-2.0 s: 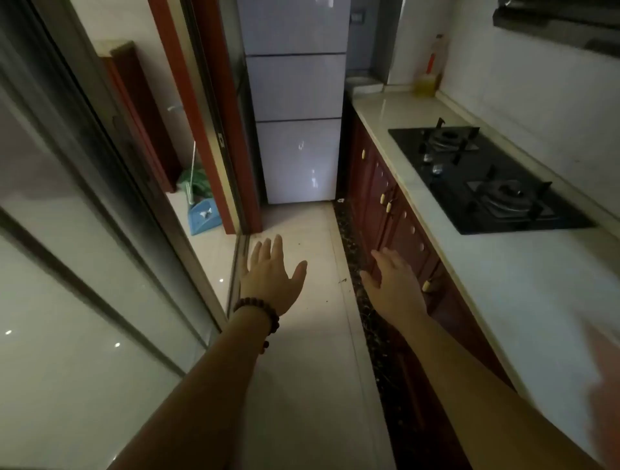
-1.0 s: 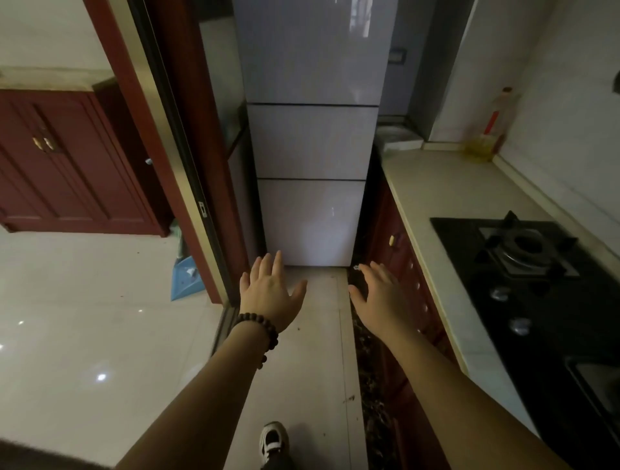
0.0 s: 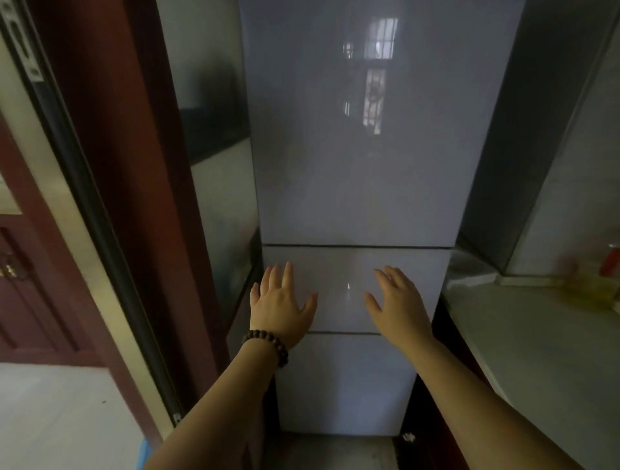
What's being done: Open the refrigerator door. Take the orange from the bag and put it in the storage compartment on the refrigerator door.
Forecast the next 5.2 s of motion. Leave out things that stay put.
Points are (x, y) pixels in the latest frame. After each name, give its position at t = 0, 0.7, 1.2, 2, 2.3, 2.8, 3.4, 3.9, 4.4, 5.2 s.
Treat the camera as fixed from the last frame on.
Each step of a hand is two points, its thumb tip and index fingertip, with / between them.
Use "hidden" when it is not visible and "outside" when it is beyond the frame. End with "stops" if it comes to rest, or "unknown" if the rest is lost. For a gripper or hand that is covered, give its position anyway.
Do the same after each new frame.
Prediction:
upper refrigerator door: (373, 121) (373, 121) (356, 122) (372, 134) (433, 134) (593, 135) outside outside outside outside
left hand: (315, 288)/(288, 256) (298, 211)/(257, 201) (295, 201)/(263, 197) (306, 280)/(290, 258) (416, 365)/(402, 315) (560, 416)/(500, 317) (530, 362)/(494, 299) (536, 346)/(503, 286) (564, 353)/(528, 287) outside
right hand: (368, 295)/(378, 271) (350, 237)/(357, 222) (351, 241)/(360, 225) (368, 287)/(384, 257) (430, 356)/(451, 310) outside (592, 355)/(617, 304) outside outside outside

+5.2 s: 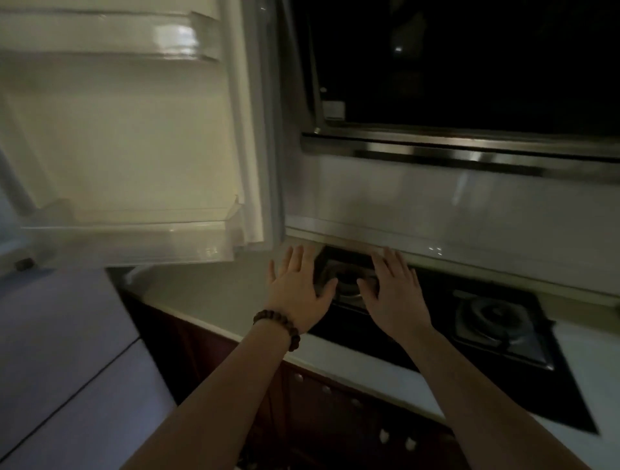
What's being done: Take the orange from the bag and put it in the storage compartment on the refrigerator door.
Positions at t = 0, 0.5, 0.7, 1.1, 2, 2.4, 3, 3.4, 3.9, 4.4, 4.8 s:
left hand: (334, 274)/(309, 239) (534, 360)/(512, 309) outside outside outside outside outside outside outside outside outside
right hand: (360, 275)/(374, 247) (590, 389)/outside outside outside outside outside outside outside outside outside outside

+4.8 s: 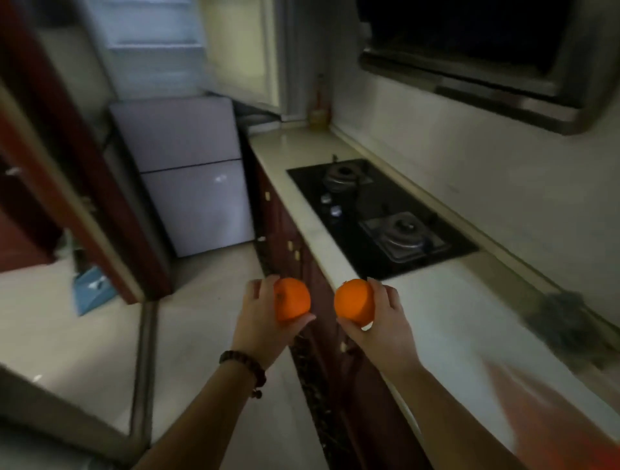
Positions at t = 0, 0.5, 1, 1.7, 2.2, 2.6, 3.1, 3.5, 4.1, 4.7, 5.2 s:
orange: (291, 299) (147, 209) (128, 149) (156, 72) (190, 46) (208, 63) (214, 74) (203, 69) (203, 69) hidden hidden
orange: (356, 302) (201, 204) (171, 144) (188, 66) (205, 49) (211, 58) (216, 69) (212, 67) (204, 61) hidden hidden
left hand: (314, 316)/(279, 274) (164, 216)/(130, 189) (142, 151)/(115, 132) (164, 76)/(152, 62) (194, 55)/(199, 37) (208, 71)/(222, 59) (216, 77)/(228, 73) (212, 67)/(224, 59) (223, 66)/(236, 54) (267, 153)/(290, 142) (299, 243)/(333, 239)
right hand: (336, 317)/(368, 273) (186, 217)/(210, 181) (161, 154)/(178, 127) (184, 78)/(196, 57) (207, 61)/(220, 45) (215, 67)/(225, 55) (221, 79)/(229, 68) (218, 74)/(228, 69) (232, 65)/(244, 58) (267, 165)/(284, 170) (266, 285)/(280, 308)

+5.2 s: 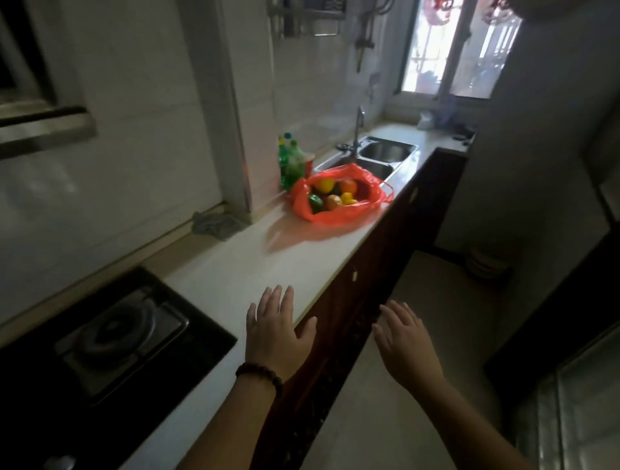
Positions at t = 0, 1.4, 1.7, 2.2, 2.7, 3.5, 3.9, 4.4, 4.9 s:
orange: hidden (301, 202) (301, 202) (301, 202) (302, 201) (314, 184) (308, 208) (331, 288) outside
orange: (347, 186) (347, 186) (347, 186) (347, 186) (348, 187) (341, 166) (326, 182) (320, 240) (273, 397)
left hand: (312, 312)/(291, 280) (346, 185)/(335, 182) (334, 181)/(326, 180) (316, 185)/(303, 177) (313, 192)/(299, 182) (331, 173)/(310, 166) (329, 195)/(306, 193) (344, 256)/(327, 276) outside
right hand: (374, 322)/(380, 299) (375, 184)/(371, 174) (363, 182)/(357, 170) (353, 186)/(341, 173) (351, 187)/(339, 177) (343, 171)/(336, 157) (333, 189)/(316, 175) (333, 249)/(298, 233) (296, 420)/(222, 398)

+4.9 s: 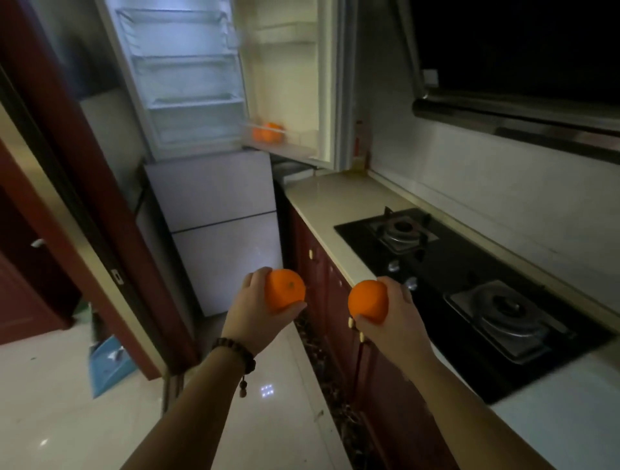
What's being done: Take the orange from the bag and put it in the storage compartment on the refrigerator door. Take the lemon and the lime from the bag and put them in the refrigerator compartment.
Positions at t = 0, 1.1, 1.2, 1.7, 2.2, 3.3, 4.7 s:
orange: (284, 290) (248, 118) (252, 110) (271, 106) (275, 122) (260, 116) hidden
orange: (368, 301) (279, 125) (277, 114) (278, 107) (286, 125) (272, 120) hidden
left hand: (304, 303)/(275, 267) (257, 123)/(246, 106) (259, 115)/(250, 99) (274, 116)/(279, 98) (274, 128)/(288, 123) (292, 131)/(306, 121) outside
right hand: (352, 315)/(377, 274) (276, 137)/(287, 117) (275, 126)/(288, 106) (278, 118)/(293, 105) (284, 135)/(297, 128) (310, 149)/(327, 146) unknown

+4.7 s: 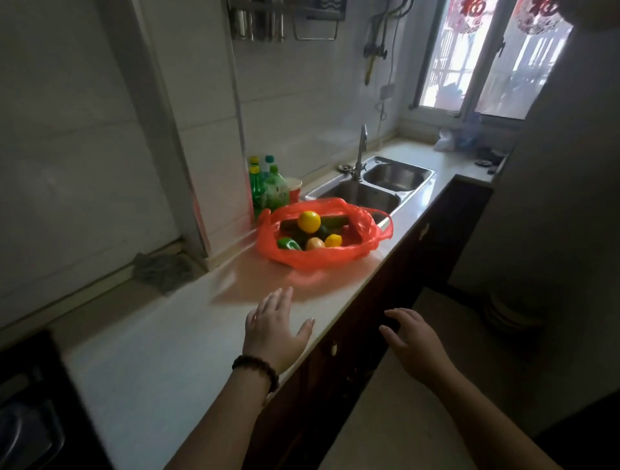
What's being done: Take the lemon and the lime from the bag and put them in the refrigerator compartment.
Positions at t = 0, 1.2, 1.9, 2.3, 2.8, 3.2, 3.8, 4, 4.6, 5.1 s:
small yellow lemon: hidden (342, 240) (342, 240) (345, 242) (315, 207) (289, 198) (293, 199) (294, 200) (298, 208) (293, 210)
small yellow lemon: (333, 240) (333, 240) (332, 241) (341, 238) (323, 210) (304, 212) (305, 224) (304, 226) (307, 234) (303, 235)
large round yellow fruit: (309, 222) (309, 222) (309, 222) (309, 222) (309, 222) (309, 222) (308, 222) (306, 224) (345, 246) (340, 247)
left hand: (310, 314)/(289, 282) (336, 231)/(329, 226) (344, 241)/(336, 243) (345, 250)/(334, 240) (321, 206)/(303, 214) (289, 189)/(279, 213) (294, 195)/(284, 209) (296, 195)/(282, 210) (300, 208)/(290, 213) (299, 206)/(283, 220)
right hand: (381, 326)/(384, 308) (341, 227)/(332, 218) (336, 238)/(326, 231) (343, 237)/(334, 228) (326, 212)/(320, 200) (312, 209)/(303, 197) (314, 221)/(303, 207) (312, 223)/(302, 208) (350, 245)/(337, 229) (329, 231)/(310, 224)

